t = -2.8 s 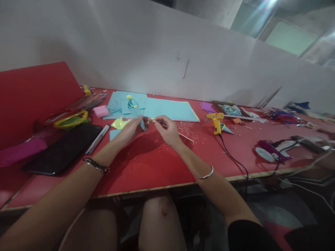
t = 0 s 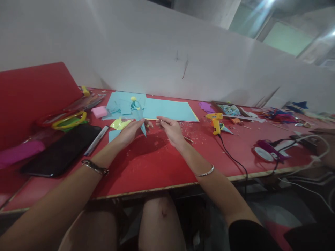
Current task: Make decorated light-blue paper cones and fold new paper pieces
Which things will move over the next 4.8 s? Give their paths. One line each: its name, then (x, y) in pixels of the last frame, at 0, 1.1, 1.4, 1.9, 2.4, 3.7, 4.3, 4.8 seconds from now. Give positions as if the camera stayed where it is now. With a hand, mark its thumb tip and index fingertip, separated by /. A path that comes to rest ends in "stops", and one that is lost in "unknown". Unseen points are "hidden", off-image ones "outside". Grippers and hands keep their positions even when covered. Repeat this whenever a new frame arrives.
light-blue paper cone with yellow decorations: (139, 117) (152, 128) (149, 126) (150, 128) (150, 128) (150, 129) (150, 127) (141, 120)
left hand: (145, 119)/(151, 126) (156, 133)/(156, 133) (153, 128)/(150, 136) (155, 128)/(151, 138) (155, 130)/(151, 139) (156, 133)/(156, 138) (156, 130)/(152, 138) (147, 120)/(149, 130)
right hand: (160, 121)/(157, 118) (163, 115)/(160, 121) (167, 115)/(163, 122) (162, 117)/(161, 112) (154, 123)/(151, 123) (153, 124)/(151, 124) (157, 121)/(155, 122) (154, 128)/(150, 124)

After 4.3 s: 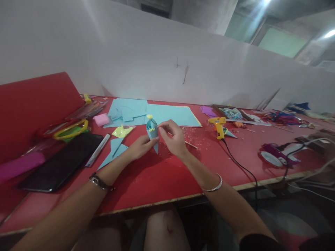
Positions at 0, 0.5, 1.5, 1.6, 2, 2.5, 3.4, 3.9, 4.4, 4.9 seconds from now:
light-blue paper cone with yellow decorations: (153, 134) (144, 127) (145, 126) (145, 125) (146, 126) (144, 125) (142, 124) (141, 124) (137, 122) (142, 125)
small lump of yellow clay: hidden hidden (158, 128) (158, 127) hidden hidden (156, 131) (154, 130) (151, 129) hidden
left hand: (160, 137)/(156, 145) (151, 127)/(153, 137) (152, 127)/(154, 136) (152, 127)/(154, 136) (152, 127)/(157, 135) (149, 127)/(156, 133) (148, 125)/(155, 132) (146, 124)/(155, 129) (144, 123)/(152, 128) (148, 125)/(156, 132)
right hand: (161, 128)/(158, 129) (157, 135)/(153, 131) (162, 127)/(160, 129) (162, 127)/(159, 129) (158, 131)/(156, 132) (158, 134)/(154, 133) (158, 132)/(155, 132) (157, 133)/(152, 130) (162, 126)/(160, 129) (165, 126)/(161, 125)

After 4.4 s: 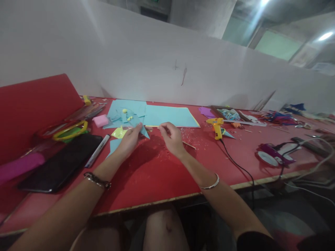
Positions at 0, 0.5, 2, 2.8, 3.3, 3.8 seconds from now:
light-blue paper cone with yellow decorations: (136, 123) (141, 126) (148, 129) (148, 130) (148, 130) hidden
left hand: (143, 124)/(151, 129) (147, 126)/(154, 133) (154, 132)/(157, 139) stops
right hand: (161, 127)/(159, 130) (163, 127)/(159, 125) (161, 127)/(160, 126) (165, 122)/(165, 128) (167, 121)/(165, 125) (167, 123)/(166, 120)

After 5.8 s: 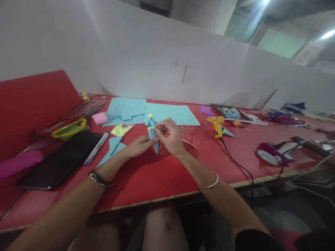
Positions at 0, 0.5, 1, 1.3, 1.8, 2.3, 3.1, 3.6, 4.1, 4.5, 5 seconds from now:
light-blue paper cone with yellow decorations: (153, 134) (153, 134) (152, 133) (152, 131) (170, 119) (158, 132) (156, 151) (157, 150) (156, 150) (154, 151) (152, 147)
small lump of yellow clay: hidden hidden hidden hidden (147, 137) hidden hidden hidden hidden (133, 155) (151, 149)
left hand: (159, 139)/(155, 149) (159, 140)/(156, 149) (159, 138)/(157, 147) (157, 137)/(156, 146) (155, 137)/(154, 139) (147, 138)/(139, 142) (88, 147)/(79, 144) (89, 148)/(78, 146) unknown
right hand: (158, 128)/(156, 129) (161, 128)/(156, 129) (163, 128)/(157, 128) (153, 132)/(153, 127) (163, 122)/(160, 122) (155, 138)/(156, 139) (162, 155)/(162, 163) (160, 155)/(168, 169) (160, 159)/(167, 168) (160, 162)/(161, 159) (150, 151)/(146, 148)

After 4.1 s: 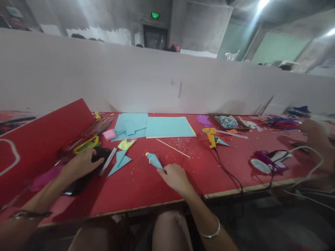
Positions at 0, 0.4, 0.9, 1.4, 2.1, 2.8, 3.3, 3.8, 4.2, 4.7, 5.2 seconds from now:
small lump of yellow clay: hidden (135, 167) (149, 162) (159, 151) (153, 144) hidden hidden hidden hidden hidden hidden
right hand: (158, 170)/(164, 178) (156, 173)/(158, 170) (148, 164)/(145, 161) (158, 152)/(153, 151) (153, 145)/(151, 144) (155, 144)/(153, 144) (156, 142)/(152, 141) (156, 145)/(152, 143) (154, 146)/(152, 146) (154, 144)/(154, 144) (156, 142)/(155, 147)

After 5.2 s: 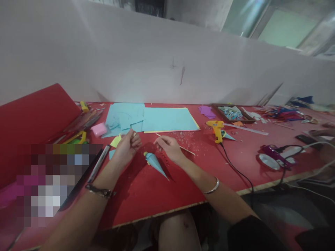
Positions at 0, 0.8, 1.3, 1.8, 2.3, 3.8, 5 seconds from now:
light-blue paper cone with yellow decorations: (155, 164) (155, 164) (155, 164) (155, 164) (155, 164) (162, 147) (157, 144)
left hand: (135, 130)/(132, 139) (138, 134)/(130, 138) (132, 128)/(130, 140) (131, 128)/(132, 138) (140, 133)/(142, 131) (157, 141)/(157, 148) (165, 148)/(163, 150)
right hand: (157, 139)/(156, 144) (157, 142)/(155, 144) (156, 141)/(154, 145) (156, 144)/(155, 148) (157, 142)/(152, 143) (160, 134)/(159, 128) (166, 131)/(164, 132)

